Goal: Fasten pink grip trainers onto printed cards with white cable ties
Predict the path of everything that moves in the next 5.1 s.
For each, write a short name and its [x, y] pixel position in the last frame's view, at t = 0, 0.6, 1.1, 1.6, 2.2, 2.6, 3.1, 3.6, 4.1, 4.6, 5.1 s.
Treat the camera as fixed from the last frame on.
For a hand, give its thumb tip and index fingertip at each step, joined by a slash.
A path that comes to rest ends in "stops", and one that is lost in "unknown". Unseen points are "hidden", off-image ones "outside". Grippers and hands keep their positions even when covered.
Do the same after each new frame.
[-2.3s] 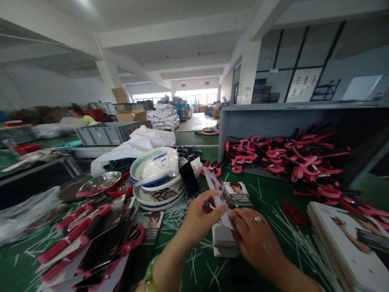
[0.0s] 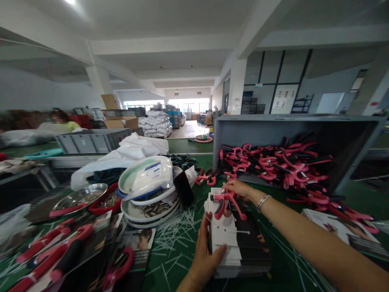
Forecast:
pink grip trainer: [227, 204] [231, 221] [235, 221] [234, 223] [235, 223] [234, 222] [234, 222] [234, 223] [236, 226] [232, 214] [234, 219]
right hand: [220, 182]/[224, 192] [240, 224]/[230, 210] [236, 220]/[234, 223] [231, 207]/[234, 217] [232, 209]/[234, 218] [232, 208]/[234, 217] [232, 211]/[234, 219] [231, 210]/[229, 210] [231, 210]/[228, 209] [235, 217]/[232, 220] [236, 222]/[234, 228]

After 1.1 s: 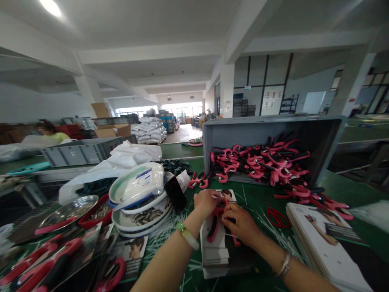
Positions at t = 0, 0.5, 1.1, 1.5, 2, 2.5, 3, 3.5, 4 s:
left hand: [221, 197]/[220, 196] [216, 206]/[220, 205] [217, 207]/[221, 206] [216, 207]/[222, 206] [218, 208]/[221, 208] [216, 205]/[219, 207] [219, 205]/[221, 205] [216, 214]/[215, 202] [218, 212]/[217, 207]
right hand: [222, 218]/[221, 222] [217, 207]/[220, 216] [219, 208]/[221, 217] [218, 208]/[221, 217] [220, 211]/[221, 218] [218, 209]/[217, 210] [219, 210]/[216, 209] [222, 216]/[219, 220] [222, 221]/[220, 227]

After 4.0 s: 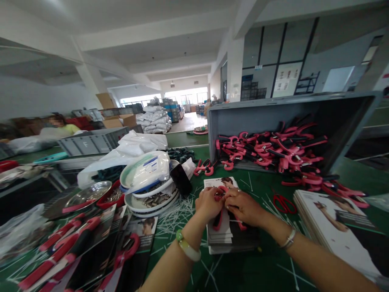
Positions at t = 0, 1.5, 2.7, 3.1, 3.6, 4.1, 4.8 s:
pink grip trainer: [225, 204] [218, 200] stops
white cable tie: hidden [218, 212] [217, 208] [217, 208] [217, 208] [216, 207] [224, 203]
left hand: [223, 198]/[222, 194] [211, 212]/[214, 210] [212, 210]/[217, 207] [213, 211]/[217, 209] [215, 210]/[215, 209] [213, 211]/[215, 209] [216, 213]/[219, 209]
right hand: [227, 206]/[225, 212] [221, 210]/[221, 201] [219, 210]/[219, 211] [218, 209]/[218, 211] [222, 211]/[219, 208] [227, 217]/[219, 206] [230, 217]/[222, 213]

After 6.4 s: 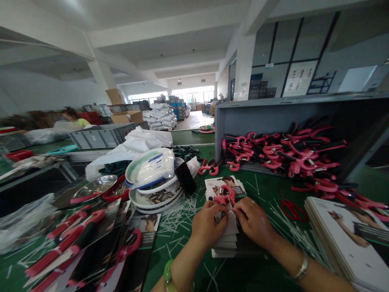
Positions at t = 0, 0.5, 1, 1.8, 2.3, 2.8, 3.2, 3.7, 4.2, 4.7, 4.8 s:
pink grip trainer: [225, 200] [223, 201] [222, 198] [224, 200] [224, 203] [225, 203] [224, 202] [226, 204] [227, 204] [228, 209] [227, 210]
red scissors: [293, 210] [293, 210] [293, 210] [293, 210] [289, 208] [276, 216] [261, 225] [254, 219] [253, 220] [259, 228] [263, 230]
white cable tie: [230, 211] [232, 214] [217, 210] [224, 213] hidden hidden hidden hidden hidden hidden hidden
left hand: [226, 215]/[229, 210] [223, 218]/[227, 214] [214, 216]/[212, 213] [218, 214]/[214, 211] [212, 223]/[219, 217] [223, 212]/[222, 213] [223, 203]/[222, 210] [222, 204]/[220, 212] [223, 205]/[220, 213] [216, 202]/[215, 207] [208, 200]/[207, 198]
right hand: [233, 208]/[234, 213] [238, 210]/[239, 217] [220, 210]/[220, 216] [227, 214]/[229, 220] [280, 203]/[279, 202] unknown

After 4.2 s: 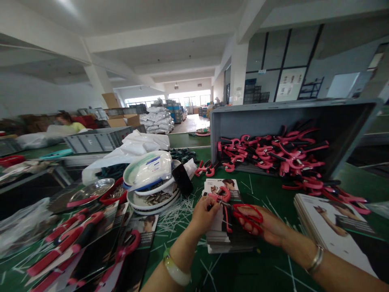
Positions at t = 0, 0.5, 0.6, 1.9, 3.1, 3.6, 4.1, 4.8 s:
printed card: [223, 206] [223, 206] [223, 206] [221, 216] hidden [67, 230] stops
pink grip trainer: [221, 202] [222, 206] [221, 207] [219, 210] hidden [59, 231] stops
red scissors: [244, 215] [249, 222] [252, 224] [227, 202] [270, 203] [276, 206] stops
left hand: [217, 203]/[214, 211] [210, 201]/[210, 205] [204, 199]/[203, 197] [214, 213]/[212, 214] unknown
right hand: [236, 208]/[236, 212] [240, 217]/[238, 217] [242, 222]/[238, 218] [230, 214]/[227, 213] [269, 204]/[268, 205] [290, 235]/[292, 235] [291, 232]/[286, 232] [272, 209]/[268, 211]

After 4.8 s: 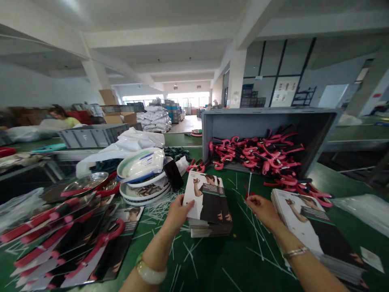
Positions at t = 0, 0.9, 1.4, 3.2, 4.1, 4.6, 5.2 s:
printed card: [205, 197] [209, 196] [209, 196] [188, 193] [202, 193] [206, 196] [205, 197]
white cable tie: [249, 186] [232, 200] [223, 204] [180, 183] [198, 199] [209, 209] hidden
left hand: [195, 200]/[191, 197] [205, 200]/[202, 189] [207, 199]/[204, 187] [187, 194]/[190, 194] [192, 193]/[195, 189] [201, 195]/[201, 190] [198, 192]/[194, 184]
right hand: [247, 200]/[245, 202] [218, 199]/[215, 201] [214, 195]/[209, 194] [197, 187]/[194, 191] [201, 182]/[199, 180] [206, 185]/[203, 186] [245, 208]/[246, 207]

